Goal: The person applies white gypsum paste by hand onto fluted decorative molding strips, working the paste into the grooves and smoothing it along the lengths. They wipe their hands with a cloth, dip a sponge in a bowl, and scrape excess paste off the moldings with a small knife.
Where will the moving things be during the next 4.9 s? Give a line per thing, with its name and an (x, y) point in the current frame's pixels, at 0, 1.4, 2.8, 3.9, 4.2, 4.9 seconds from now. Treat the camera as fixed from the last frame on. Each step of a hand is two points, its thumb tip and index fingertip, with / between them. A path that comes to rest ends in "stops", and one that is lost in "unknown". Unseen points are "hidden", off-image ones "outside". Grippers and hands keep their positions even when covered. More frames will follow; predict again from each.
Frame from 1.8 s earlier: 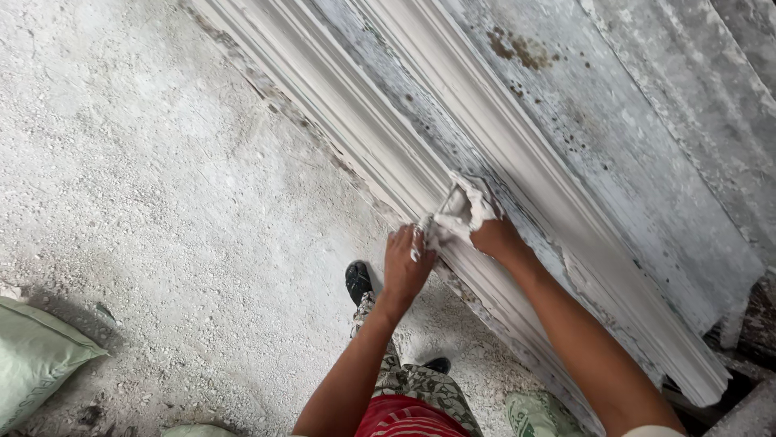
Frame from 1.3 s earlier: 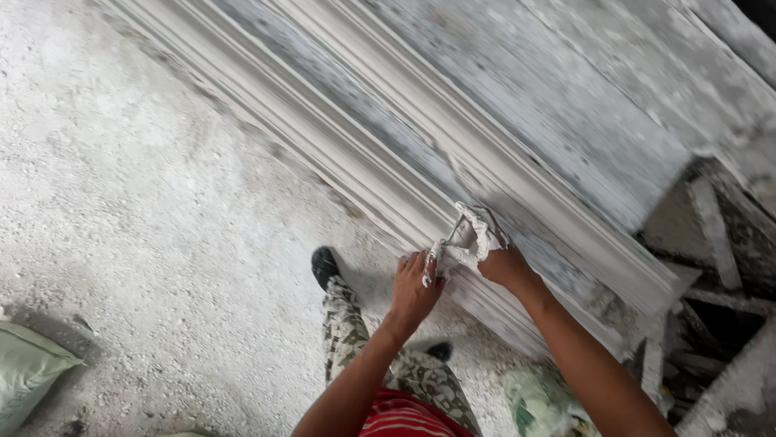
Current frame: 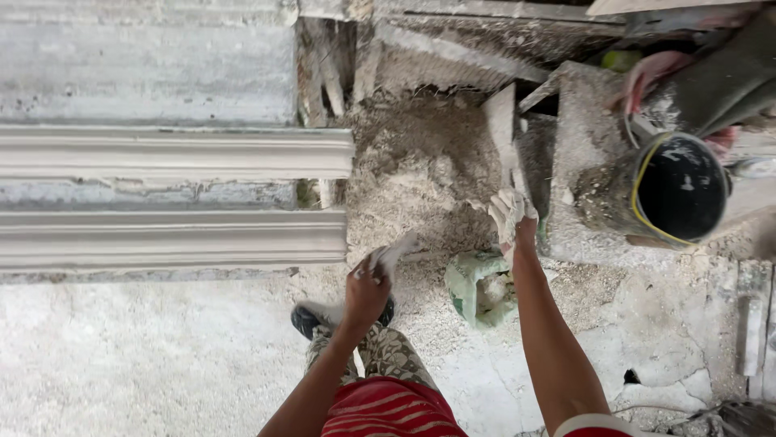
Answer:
small blue scraper: (398, 251) (469, 330) outside outside outside outside
left hand: (383, 267)/(379, 249) (431, 355)/(432, 318) outside outside outside outside
right hand: (516, 191)/(512, 182) (573, 396)/(547, 358) outside outside outside outside

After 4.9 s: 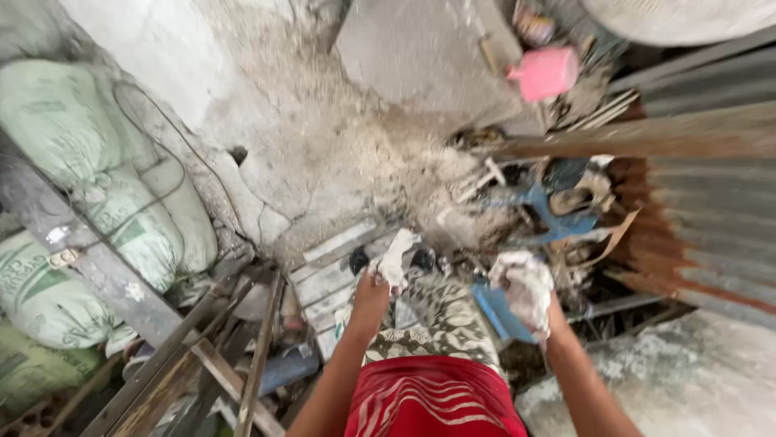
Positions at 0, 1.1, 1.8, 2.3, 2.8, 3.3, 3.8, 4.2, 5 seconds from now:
small blue scraper: (395, 255) (395, 180) stops
left hand: (385, 278)/(384, 265) (390, 178)/(384, 164) (440, 171)/(442, 174) (453, 170)/(454, 174) (446, 182)/(448, 176) (441, 161)/(443, 162) (465, 167)/(463, 167) (464, 162)/(459, 150) (454, 178)/(465, 183)
right hand: (510, 275)/(503, 262) (429, 151)/(430, 146) (456, 172)/(443, 167) (445, 177)/(435, 181) (440, 159)/(433, 167) (444, 160)/(432, 164) (460, 174)/(454, 173) (441, 170)/(441, 173) (461, 151)/(455, 148)

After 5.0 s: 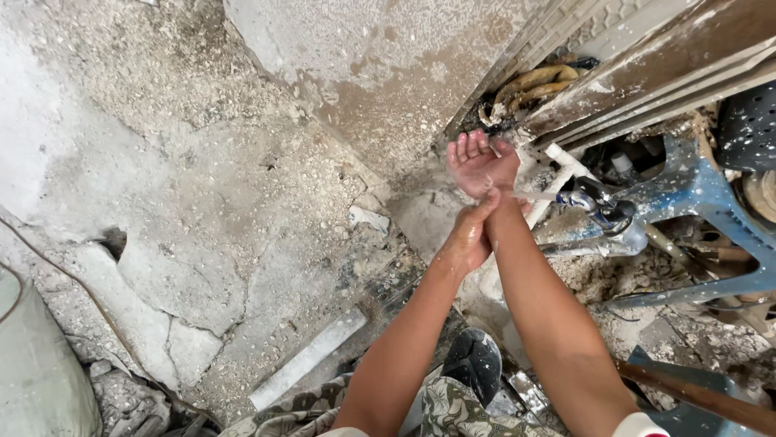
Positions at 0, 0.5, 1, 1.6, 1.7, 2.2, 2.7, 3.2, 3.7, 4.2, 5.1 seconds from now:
small blue scraper: (369, 220) (369, 220) (369, 220) (369, 220) (369, 220) (369, 220) (369, 220) (369, 220) (369, 220) (369, 220) (450, 189)
left hand: (494, 186)/(519, 192) (483, 159)/(481, 153) (496, 161)/(501, 145) (486, 211)/(481, 167) (490, 205)/(482, 166) (488, 210)/(486, 168) (498, 206)/(512, 168) (496, 207)/(506, 167) (352, 226)/(375, 198) (367, 220)/(368, 207) (463, 189)/(451, 176)
right hand: (493, 128)/(481, 122) (496, 156)/(481, 153) (475, 161)/(463, 163) (448, 183)/(456, 171) (453, 180)/(453, 180) (469, 170)/(469, 177) (472, 174)/(474, 178) (487, 162)/(474, 179) (448, 211)/(448, 189) (456, 216)/(451, 202) (432, 274)/(429, 267)

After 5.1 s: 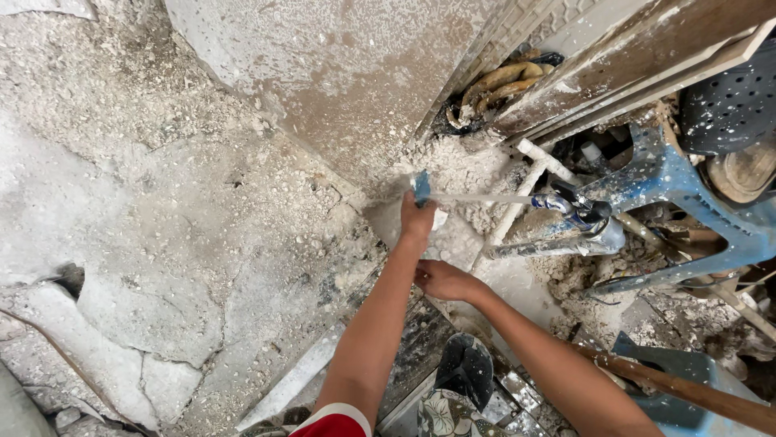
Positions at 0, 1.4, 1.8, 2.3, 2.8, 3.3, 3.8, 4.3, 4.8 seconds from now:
small blue scraper: (423, 194) (439, 198) (437, 205) (446, 212) (444, 210) (447, 211) (437, 213) (461, 210) (490, 204)
left hand: (437, 191)/(423, 179) (423, 175)/(438, 184) (434, 174)/(445, 191) (424, 178)/(454, 183) (434, 172)/(438, 175) (447, 175)/(443, 169) (399, 187)/(410, 193) (441, 203)/(441, 221) (459, 173)/(440, 151)
right hand: (413, 280)/(409, 273) (450, 175)/(448, 173) (447, 194)/(445, 187) (451, 200)/(447, 199) (435, 213)/(432, 209) (439, 213)/(439, 210) (433, 189)/(435, 198) (474, 157)/(455, 180) (476, 182)/(454, 184)

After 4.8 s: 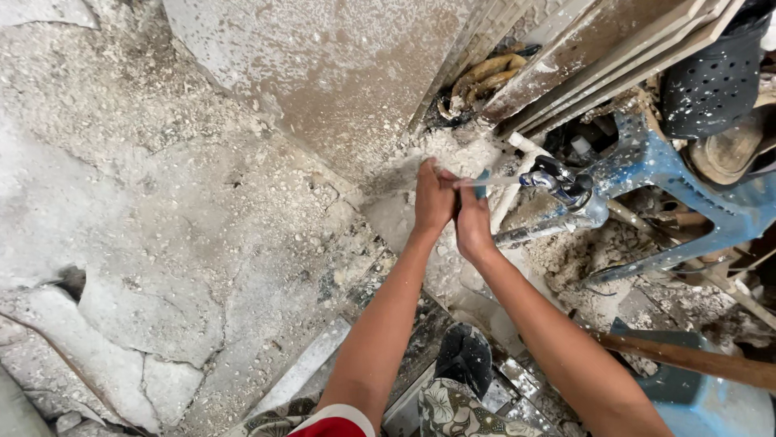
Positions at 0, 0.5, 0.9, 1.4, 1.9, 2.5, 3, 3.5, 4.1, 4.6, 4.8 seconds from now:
small blue scraper: (480, 183) (462, 166) (491, 154) (472, 202) (455, 246) outside hidden hidden hidden hidden hidden
left hand: (452, 165)/(433, 145) (454, 190)/(453, 161) (490, 178)/(479, 151) (564, 195)/(546, 193) (604, 232)/(581, 239) outside unknown
right hand: (469, 173)/(448, 176) (461, 161)/(443, 174) (486, 159)/(465, 158) (475, 179)/(463, 191) (458, 208)/(453, 227) (384, 255)/(390, 309) unknown

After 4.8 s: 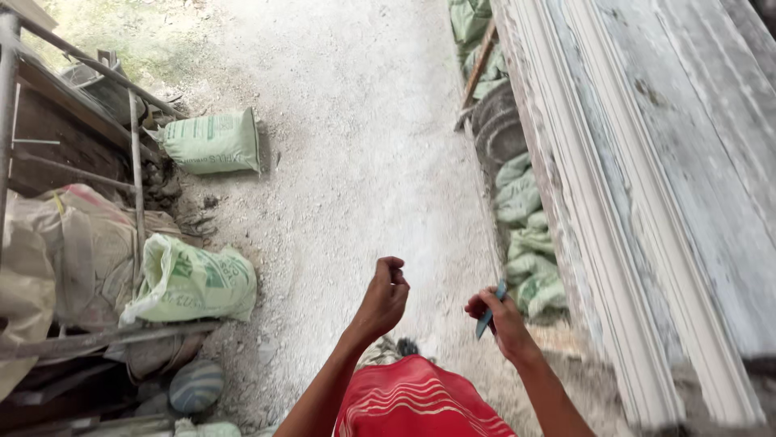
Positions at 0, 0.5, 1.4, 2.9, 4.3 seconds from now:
small blue scraper: (490, 310) (424, 128) outside outside outside
left hand: (401, 286)/(397, 266) (388, 105)/(387, 96) outside outside outside
right hand: (484, 293)/(477, 300) (422, 119)/(423, 121) outside outside outside

